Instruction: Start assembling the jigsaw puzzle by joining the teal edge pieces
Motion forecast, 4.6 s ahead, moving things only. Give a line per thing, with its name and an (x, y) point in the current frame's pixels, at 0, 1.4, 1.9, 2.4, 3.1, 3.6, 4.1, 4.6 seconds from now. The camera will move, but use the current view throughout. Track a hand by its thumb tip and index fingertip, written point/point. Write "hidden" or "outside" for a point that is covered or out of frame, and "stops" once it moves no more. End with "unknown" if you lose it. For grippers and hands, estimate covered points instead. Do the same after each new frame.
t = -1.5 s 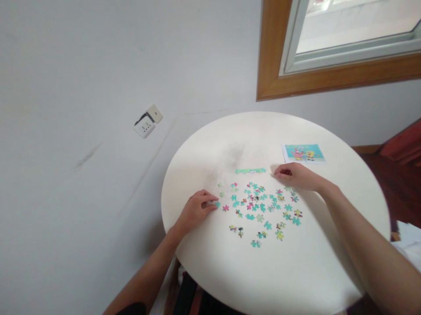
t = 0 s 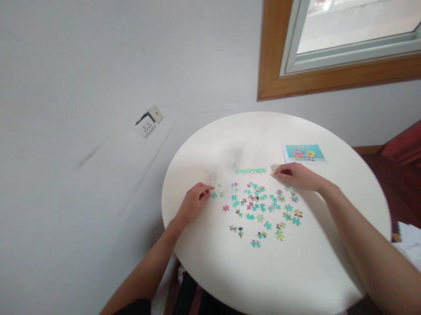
teal jigsaw piece: (214, 195) (213, 199) (212, 199) (224, 191) (253, 173) (267, 164) (270, 164) (271, 165)
left hand: (210, 194)/(215, 191) (211, 201)/(215, 199) (211, 203)/(214, 199) (224, 192)/(226, 194) (252, 174)/(251, 174) (240, 167)/(242, 168) (234, 163)/(235, 164) (235, 164)/(236, 165)
right hand: (276, 177)/(278, 180) (276, 177)/(278, 180) (276, 177)/(278, 181) (277, 175)/(278, 179) (254, 175)/(254, 173) (268, 162)/(264, 162) (271, 163)/(269, 162) (270, 164)/(272, 165)

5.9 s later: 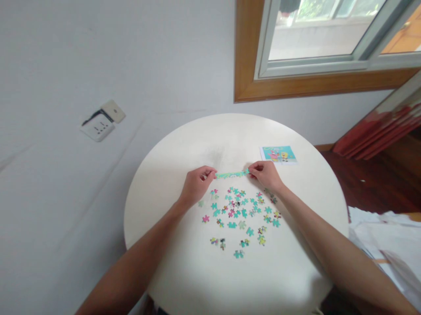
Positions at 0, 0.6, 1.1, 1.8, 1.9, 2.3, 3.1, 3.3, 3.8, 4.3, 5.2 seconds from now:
teal jigsaw piece: (249, 172) (234, 181) (232, 184) (232, 184) (231, 187) (231, 184) (231, 184) (220, 181) (191, 214) stops
left hand: (215, 172)/(217, 173) (228, 185)/(229, 180) (231, 189)/(229, 188) (230, 185)/(233, 182) (231, 187)/(233, 186) (228, 184)/(227, 187) (230, 185)/(230, 185) (220, 179)/(222, 179) (193, 211)/(192, 214) (193, 213)/(192, 214) (198, 197)/(199, 195)
right hand: (249, 169)/(249, 172) (235, 181)/(236, 181) (233, 183)/(231, 182) (232, 183)/(234, 190) (232, 186)/(234, 193) (233, 182)/(233, 188) (235, 180)/(235, 188) (248, 167)/(247, 174) (260, 161)/(258, 166) stops

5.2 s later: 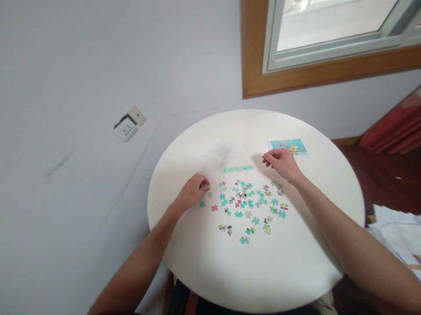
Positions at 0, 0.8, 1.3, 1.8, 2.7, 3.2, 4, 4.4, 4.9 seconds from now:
pale green jigsaw piece: (208, 185) (239, 170) (253, 163) (255, 166) (255, 166) (257, 158) (254, 163) stops
left hand: (207, 188)/(209, 187) (239, 171)/(238, 169) (232, 171)/(239, 167) (236, 177)/(239, 171) (235, 177)/(240, 170) (233, 172)/(240, 166) (246, 174)/(251, 168) (240, 170)/(246, 163) (239, 169)/(244, 162)
right hand: (264, 155)/(263, 161) (241, 171)/(241, 171) (253, 164)/(254, 165) (258, 166)/(255, 168) (257, 166)/(255, 168) (262, 162)/(258, 162) (257, 164)/(254, 165) (261, 164)/(257, 164) (258, 164)/(256, 165)

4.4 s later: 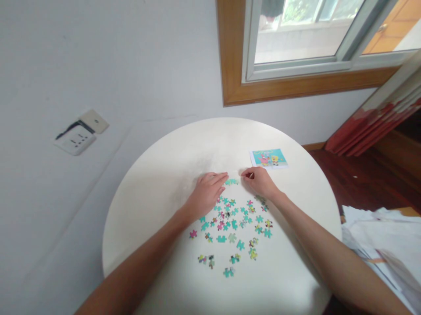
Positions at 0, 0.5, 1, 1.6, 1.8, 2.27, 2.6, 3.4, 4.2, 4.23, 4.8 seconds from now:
pale green jigsaw piece: (241, 177) (239, 177) (235, 179) (238, 177) (248, 169) (236, 181) (231, 189) (193, 179) (179, 217) stops
left hand: (222, 187)/(229, 178) (221, 186)/(226, 178) (229, 194)/(234, 184) (229, 193)/(234, 183) (227, 191)/(233, 180) (228, 188)/(230, 178) (231, 192)/(233, 186) (197, 184)/(199, 176) (181, 213)/(185, 207) (182, 214)/(185, 207) (177, 217)/(180, 215)
right hand: (245, 178)/(240, 178) (241, 178)/(239, 179) (237, 182)/(236, 179) (240, 178)/(240, 178) (247, 170)/(249, 170) (238, 181)/(239, 179) (233, 189)/(235, 185) (258, 161)/(255, 159) (251, 166)/(250, 168) stops

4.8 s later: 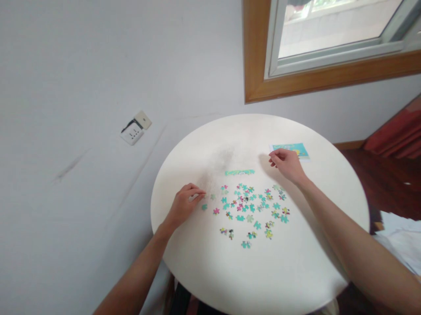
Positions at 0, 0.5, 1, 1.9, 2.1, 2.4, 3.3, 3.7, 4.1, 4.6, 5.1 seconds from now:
left hand: (204, 194)/(206, 194) (215, 211)/(217, 209) (223, 188)/(224, 187) (237, 186)/(241, 183) (239, 190)/(243, 189) (243, 197)/(243, 198) (216, 166)/(216, 168) stops
right hand: (270, 155)/(270, 158) (270, 155)/(269, 158) (270, 156)/(269, 159) (267, 160)/(265, 163) stops

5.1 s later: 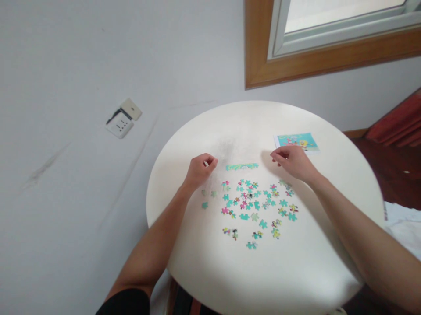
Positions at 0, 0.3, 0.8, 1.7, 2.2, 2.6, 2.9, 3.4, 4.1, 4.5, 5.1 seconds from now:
left hand: (217, 160)/(215, 165) (217, 161)/(216, 165) (218, 162)/(217, 166) (225, 175)/(214, 182) (225, 173)/(217, 181) (221, 165)/(213, 173) (220, 164)/(209, 172) (217, 166)/(205, 171) (215, 167)/(207, 171) (212, 164)/(205, 168) (206, 159)/(202, 164)
right hand: (274, 156)/(271, 159) (272, 163)/(265, 164) (271, 167)/(262, 169) (273, 168)/(262, 171) (274, 171)/(265, 176) (278, 158)/(269, 160) (279, 157)/(270, 159) (280, 157)/(271, 159) (279, 158)/(270, 159) (266, 162)/(260, 163) (207, 206)/(203, 207)

